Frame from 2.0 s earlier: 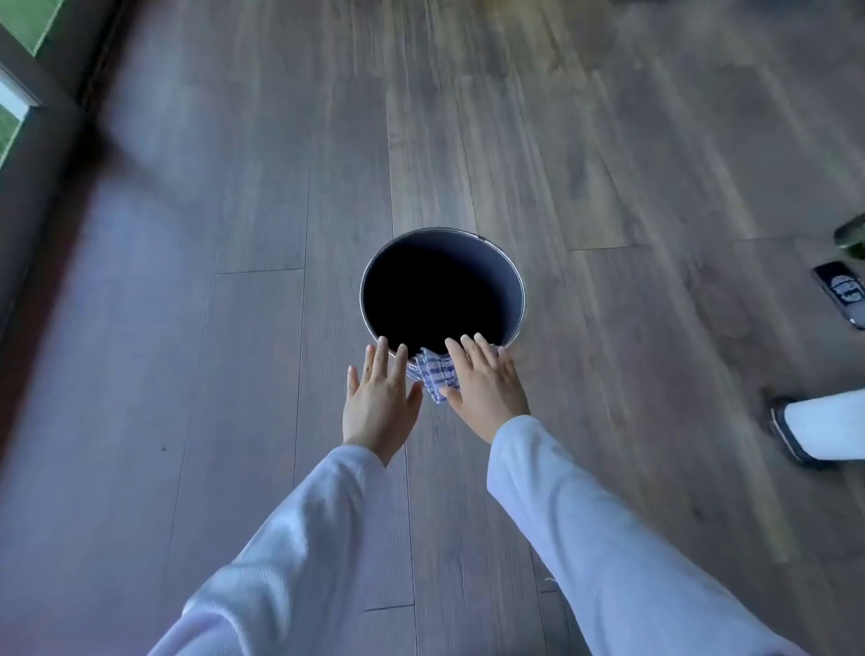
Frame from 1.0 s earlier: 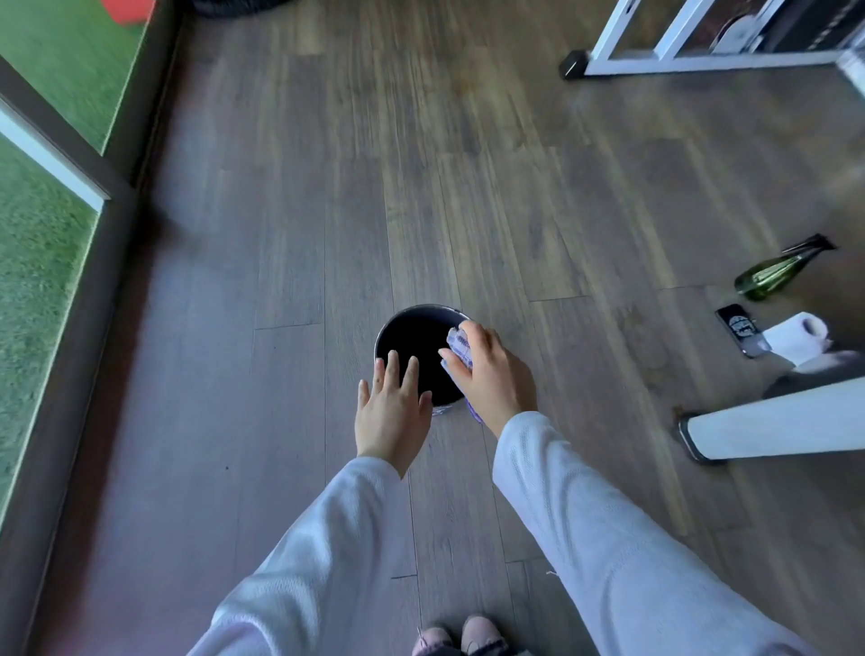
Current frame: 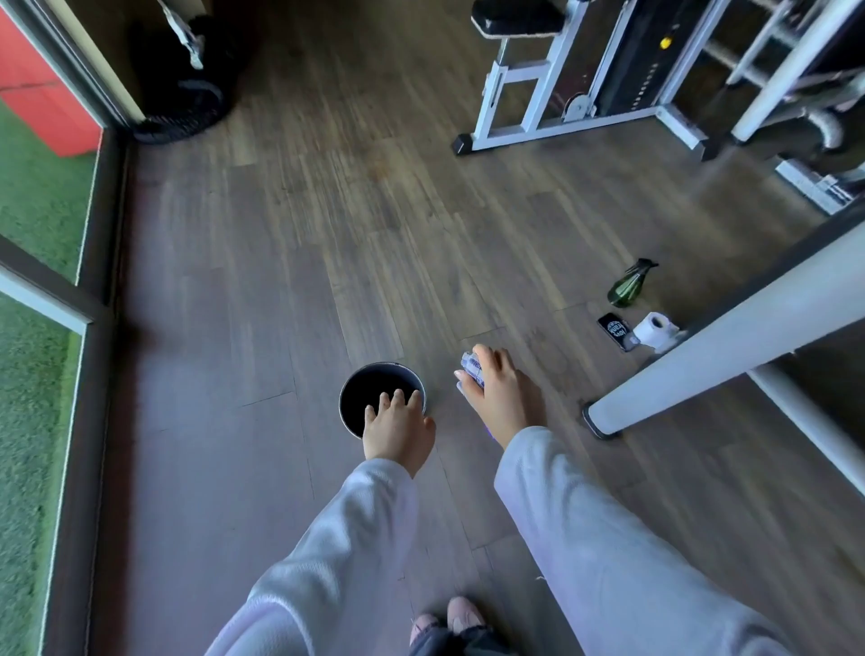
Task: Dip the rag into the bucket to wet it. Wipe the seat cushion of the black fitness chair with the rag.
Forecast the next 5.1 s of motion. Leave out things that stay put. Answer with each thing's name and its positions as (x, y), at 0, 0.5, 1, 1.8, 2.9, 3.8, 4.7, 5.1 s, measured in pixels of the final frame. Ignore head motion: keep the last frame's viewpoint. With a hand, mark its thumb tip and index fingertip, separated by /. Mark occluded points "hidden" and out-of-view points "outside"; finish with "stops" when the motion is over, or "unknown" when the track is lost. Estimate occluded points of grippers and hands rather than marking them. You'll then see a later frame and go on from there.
purple and white plaid rag: (472, 368) (531, 270) (490, 126) outside outside (552, 3) (543, 7) outside
left hand: (424, 410)/(416, 396) (484, 314)/(475, 308) (461, 166)/(452, 167) outside outside (521, 2)/(518, 7) stops
right hand: (461, 381)/(479, 370) (524, 272)/(539, 266) (485, 124)/(495, 124) outside outside (543, 12)/(553, 4) (534, 17)/(543, 7) (529, 3)/outside

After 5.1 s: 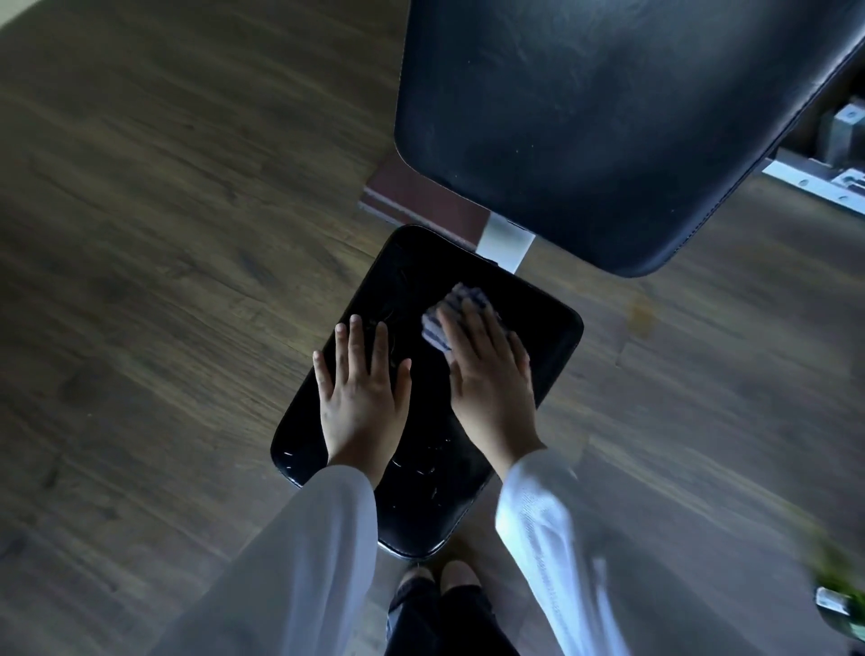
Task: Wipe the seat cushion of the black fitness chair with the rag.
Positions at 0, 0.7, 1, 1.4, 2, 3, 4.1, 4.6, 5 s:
purple and white plaid rag: (454, 314) (449, 258) (437, 280) (392, 272) (406, 280) (370, 330) (371, 320) (440, 365) (491, 349)
left hand: (403, 361)/(375, 330) (397, 359)/(372, 328) (397, 358)/(372, 327) (395, 359)/(372, 330) (395, 360)/(372, 330) (365, 408)/(345, 377) stops
right hand: (457, 356)/(449, 311) (448, 287)/(445, 246) (445, 314)/(434, 272) (405, 301)/(384, 267) (418, 316)/(399, 277) (384, 366)/(361, 325) (382, 357)/(364, 317) (439, 407)/(435, 357) (474, 381)/(482, 337)

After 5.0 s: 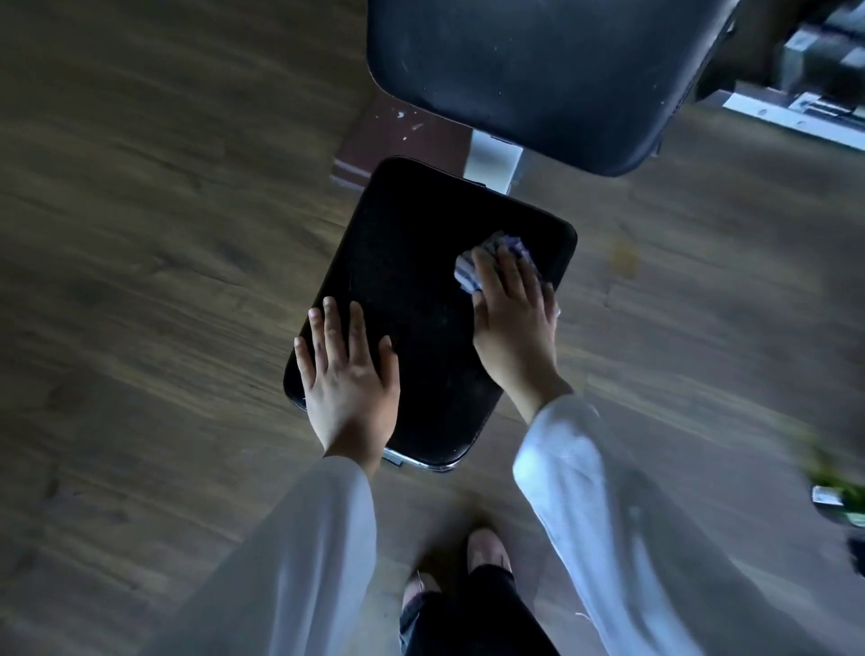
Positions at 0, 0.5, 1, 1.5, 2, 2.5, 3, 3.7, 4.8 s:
purple and white plaid rag: (491, 264) (472, 251) (427, 235) (418, 250) (384, 272) (386, 312) (381, 291) (358, 260) (342, 326)
left hand: (377, 337)/(344, 308) (378, 337)/(345, 309) (377, 337)/(347, 311) (378, 334)/(348, 308) (448, 298)/(415, 301) (441, 340)/(388, 299) (421, 321)/(390, 279) (395, 285)/(365, 231) (366, 360)/(356, 312)
right hand: (479, 296)/(480, 255) (464, 281)/(463, 239) (425, 269)/(413, 222) (407, 274)/(406, 241) (482, 275)/(508, 241) (462, 281)/(493, 251) (461, 287)/(486, 257) (462, 291)/(485, 263) (461, 343)/(471, 303)

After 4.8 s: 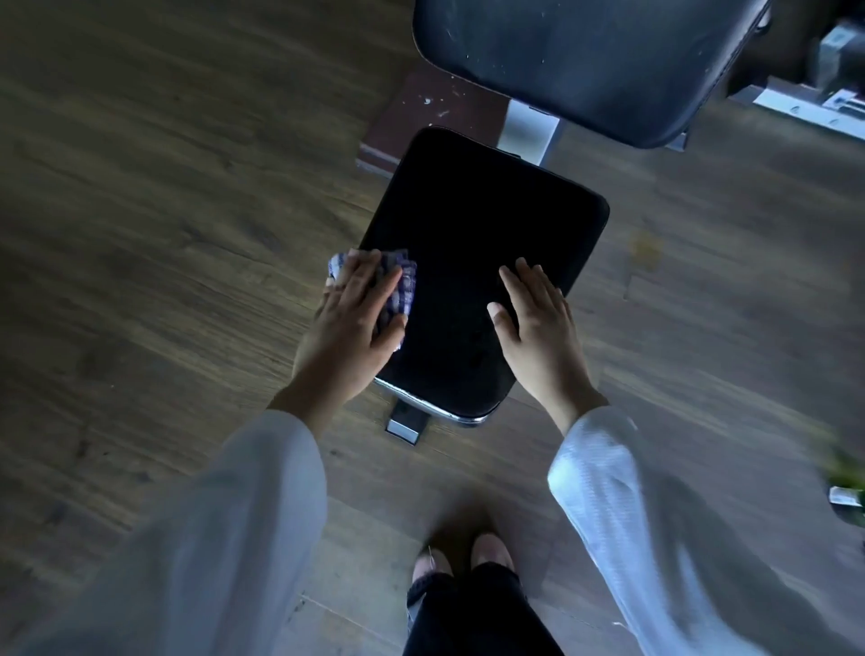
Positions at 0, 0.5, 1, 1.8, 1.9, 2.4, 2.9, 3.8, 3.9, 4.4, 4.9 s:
purple and white plaid rag: (380, 283) (404, 287) (433, 289) (483, 329) (484, 312) (495, 291) (497, 228) (562, 176) (566, 195) (581, 206) (489, 336)
left hand: (402, 315)/(391, 272) (433, 327)/(423, 284) (463, 331)/(449, 287) (430, 280)/(413, 254) (411, 286)/(383, 257) (416, 278)/(387, 245) (417, 251)/(393, 211) (433, 251)/(401, 224) (439, 253)/(409, 225) (439, 254)/(415, 228) (430, 270)/(409, 237)
right hand: (493, 304)/(504, 268) (523, 286)/(527, 250) (531, 275)/(539, 238) (520, 260)/(530, 248) (454, 297)/(491, 271) (471, 314)/(488, 268) (480, 246)/(489, 208) (540, 188)/(564, 153) (536, 206)/(563, 171) (556, 216)/(585, 182) (459, 358)/(483, 311)

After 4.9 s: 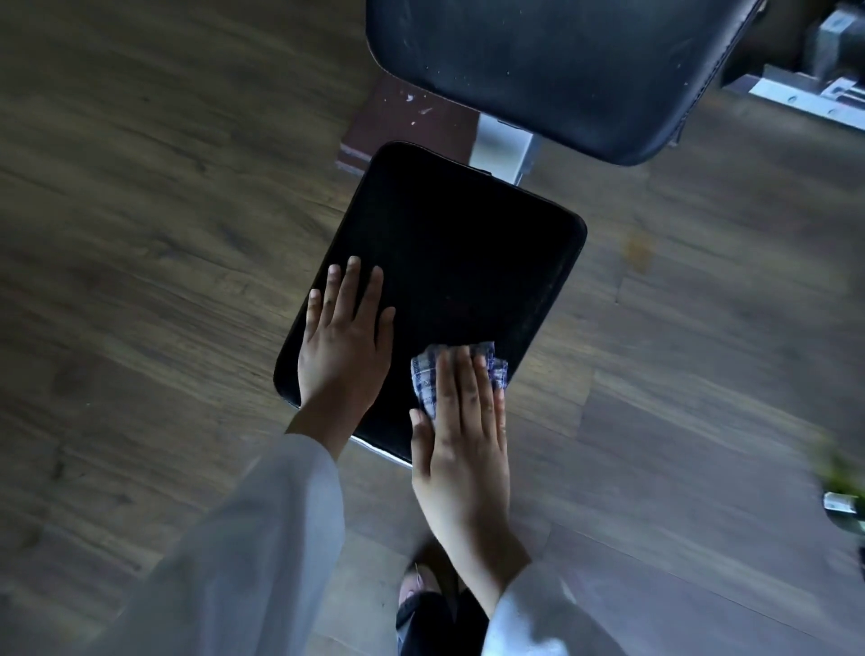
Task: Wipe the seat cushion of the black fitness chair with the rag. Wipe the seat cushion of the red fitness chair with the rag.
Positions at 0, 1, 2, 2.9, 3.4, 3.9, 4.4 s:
purple and white plaid rag: (456, 375) (514, 326) outside hidden hidden hidden hidden
left hand: (389, 306)/(370, 265) (410, 366)/(395, 316) outside unknown
right hand: (420, 404)/(447, 351) (536, 382)/(530, 323) outside unknown

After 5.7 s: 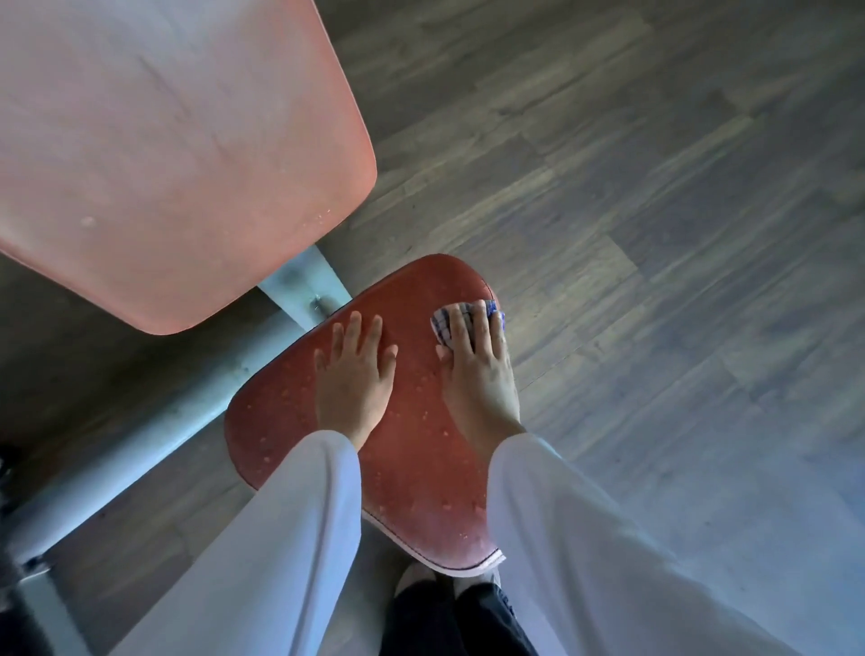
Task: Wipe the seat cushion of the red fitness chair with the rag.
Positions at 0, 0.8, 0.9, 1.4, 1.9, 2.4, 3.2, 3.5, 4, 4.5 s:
purple and white plaid rag: (462, 322) (427, 294) (446, 300) (400, 311) (379, 311) (374, 311) (448, 319) (426, 390) (411, 402) (413, 419)
left hand: (391, 343)/(374, 311) (381, 347)/(362, 324) (379, 349)/(360, 327) (358, 356)/(341, 342) (354, 362)/(331, 344) (353, 369)/(327, 349) (359, 392)/(332, 367) (357, 402)/(330, 368) (357, 402)/(336, 377) (354, 418)/(338, 393)
right hand: (444, 335)/(458, 302) (421, 314)/(421, 281) (436, 321)/(439, 290) (396, 335)/(392, 305) (378, 332)/(372, 303) (371, 331)/(365, 302) (432, 343)/(441, 303) (416, 423)/(421, 381) (396, 429)/(404, 388) (395, 446)/(407, 404)

